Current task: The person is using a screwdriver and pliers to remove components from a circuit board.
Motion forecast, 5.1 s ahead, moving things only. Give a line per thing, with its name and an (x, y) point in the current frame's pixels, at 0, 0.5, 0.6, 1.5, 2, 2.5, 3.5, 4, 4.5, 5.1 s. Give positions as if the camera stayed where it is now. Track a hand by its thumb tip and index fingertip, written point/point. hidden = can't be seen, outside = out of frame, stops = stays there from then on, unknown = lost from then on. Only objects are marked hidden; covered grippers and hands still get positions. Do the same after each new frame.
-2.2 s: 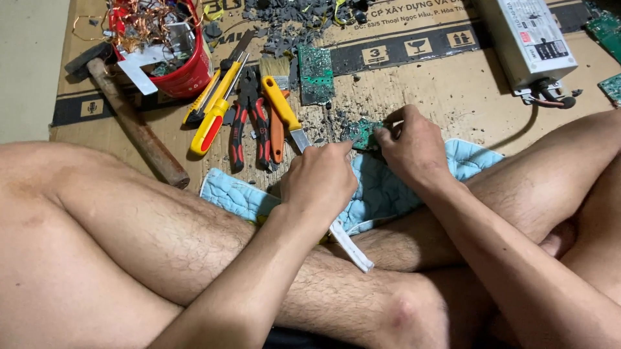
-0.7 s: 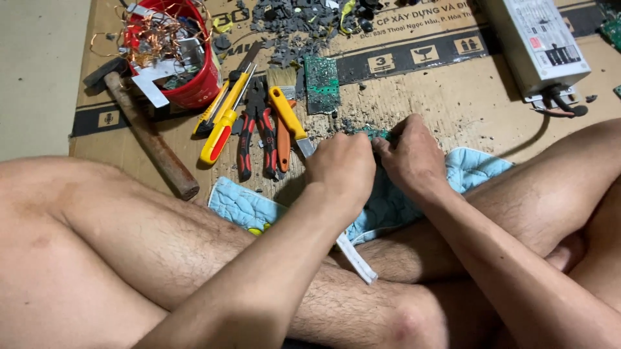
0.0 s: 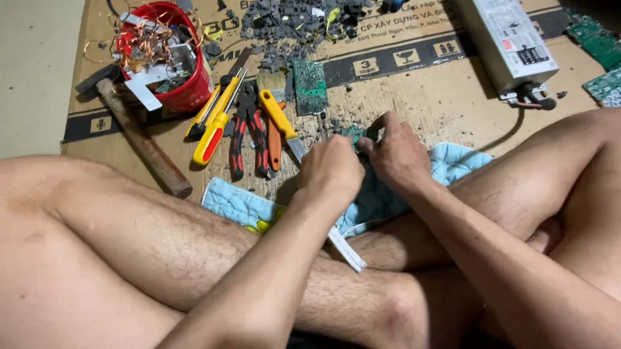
left hand: (354, 163)/(351, 152) (345, 167)/(350, 153) (352, 168)/(355, 156) (355, 167)/(359, 162) (361, 170)/(365, 169) (361, 153)/(365, 151) (366, 153)/(373, 149) (373, 152)/(367, 151) (371, 150)/(369, 150) (366, 156)/(371, 159)
right hand: (357, 141)/(373, 132) (365, 146)/(381, 150) (366, 148)/(379, 149) (369, 150)/(375, 151) (368, 151)/(375, 152) (373, 147)/(377, 148) (369, 151)/(375, 154) (371, 152)/(376, 153) (376, 155)/(378, 153) (382, 151)/(380, 152)

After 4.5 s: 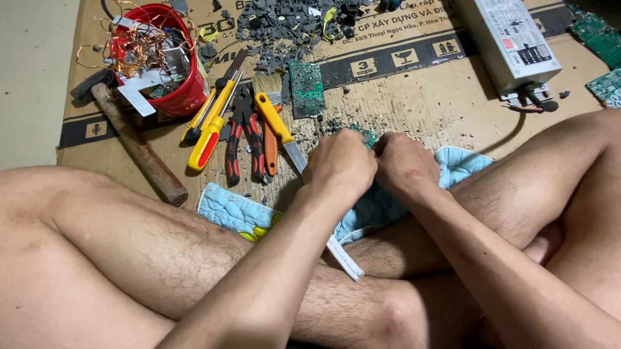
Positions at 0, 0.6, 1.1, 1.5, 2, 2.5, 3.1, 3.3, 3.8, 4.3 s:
small green circuit board: (365, 137) (354, 130) (355, 131) (356, 132) (357, 133) (352, 140) (353, 139) (348, 141) (365, 138) (364, 148)
thin metal screwdriver: hidden hidden hidden hidden hidden (350, 157) (351, 156) (337, 169) (332, 162) (334, 167)
left hand: (367, 154)/(366, 154) (362, 161)/(368, 163) (359, 163)/(365, 166) (372, 141)/(366, 143) (354, 156)/(354, 157) (345, 174)/(351, 167) (344, 173)/(359, 164) (341, 179)/(349, 167) (335, 182)/(334, 166) (337, 189)/(336, 174)
right hand: (373, 158)/(375, 156) (380, 154)/(378, 154) (380, 148)/(378, 156) (382, 149)/(380, 148) (370, 154)/(373, 154) (366, 153)/(374, 155) (362, 153)/(373, 154) (363, 152)/(381, 132) (376, 140)/(385, 127) (368, 148)/(377, 148)

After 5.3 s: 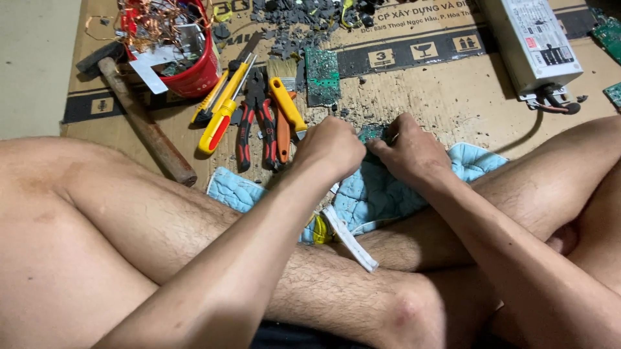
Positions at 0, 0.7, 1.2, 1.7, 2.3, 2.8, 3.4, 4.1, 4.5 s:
thin metal screwdriver: hidden (336, 145) (345, 146) (344, 154) (349, 150) (346, 151) hidden hidden hidden
left hand: (353, 144)/(356, 146) (336, 166)/(342, 165) (342, 169)/(345, 157) (338, 176)/(341, 167) (341, 179)/(349, 162) (340, 184)/(344, 166) (344, 183)/(351, 165) (342, 178)/(346, 167) (345, 179)/(347, 170)
right hand: (369, 144)/(388, 138) (393, 127)/(410, 114) (392, 140)/(376, 101) (367, 158)/(373, 130) (368, 156)/(372, 129) (366, 157)/(371, 131) (372, 157)/(375, 130) (359, 160)/(367, 123) (357, 159)/(362, 125)

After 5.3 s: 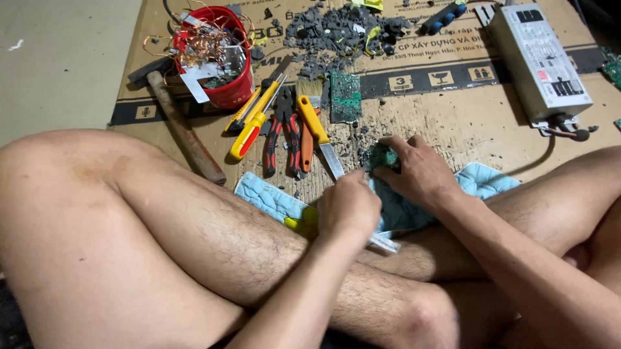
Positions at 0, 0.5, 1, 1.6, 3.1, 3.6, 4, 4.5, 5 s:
left hand: (364, 185)/(368, 178) (374, 194)/(367, 178) (371, 191)/(367, 174) (371, 190)/(366, 171) (377, 179)/(378, 171) (365, 183)/(367, 170) (366, 175)/(370, 167) (367, 183)/(371, 168) (366, 184)/(368, 165)
right hand: (375, 173)/(382, 142) (377, 171)/(382, 140) (377, 172)/(383, 143) (378, 172)/(384, 143) (392, 154)/(414, 148) (382, 163)/(399, 132) (381, 164)/(394, 136) stops

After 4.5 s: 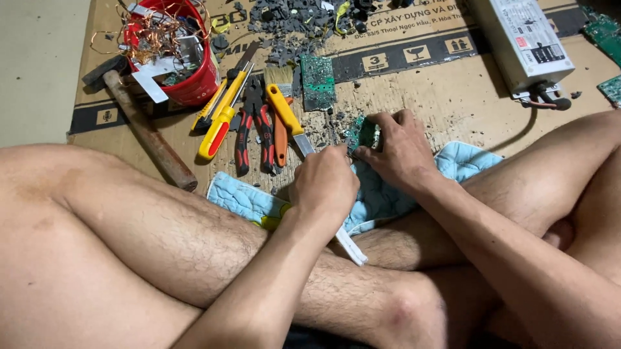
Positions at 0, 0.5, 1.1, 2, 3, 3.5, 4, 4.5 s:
left hand: (343, 174)/(347, 157) (342, 175)/(345, 153) (342, 171)/(343, 152) (345, 158)/(348, 148) (354, 146)/(352, 146) (347, 154)/(346, 147) (355, 156)/(347, 153) (359, 162)/(358, 158)
right hand: (359, 151)/(372, 118) (359, 148)/(370, 116) (358, 148)/(371, 117) (357, 146)/(371, 117) (361, 149)/(371, 120) (357, 153)/(374, 130) stops

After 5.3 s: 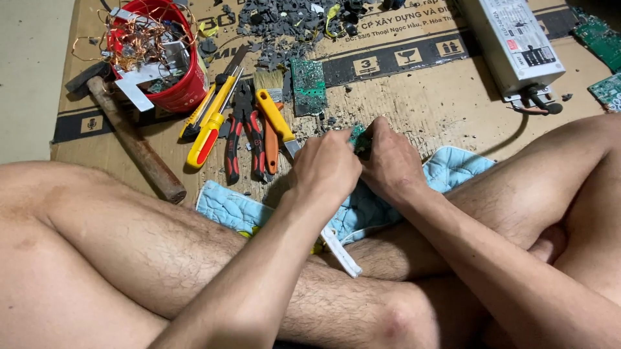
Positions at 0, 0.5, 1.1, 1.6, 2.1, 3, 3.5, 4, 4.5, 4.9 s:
thin metal screwdriver: hidden hidden hidden (326, 147) (330, 161) (347, 152) (351, 145) (348, 149) stops
left hand: (351, 154)/(356, 142) (352, 154)/(352, 149) (350, 151)/(350, 150) (324, 177)/(322, 158) (333, 185)/(332, 162) (350, 169)/(348, 158) (350, 155)/(357, 153) (348, 172)/(354, 159) (345, 178)/(346, 158) (346, 175)/(346, 157)
right hand: (351, 160)/(370, 139) (355, 160)/(371, 139) (350, 155)/(369, 139) (357, 137)/(370, 133) (360, 155)/(368, 128) (361, 163)/(364, 131) (365, 162)/(367, 131) (359, 161)/(369, 127) (357, 162)/(363, 130) (358, 162)/(362, 129)

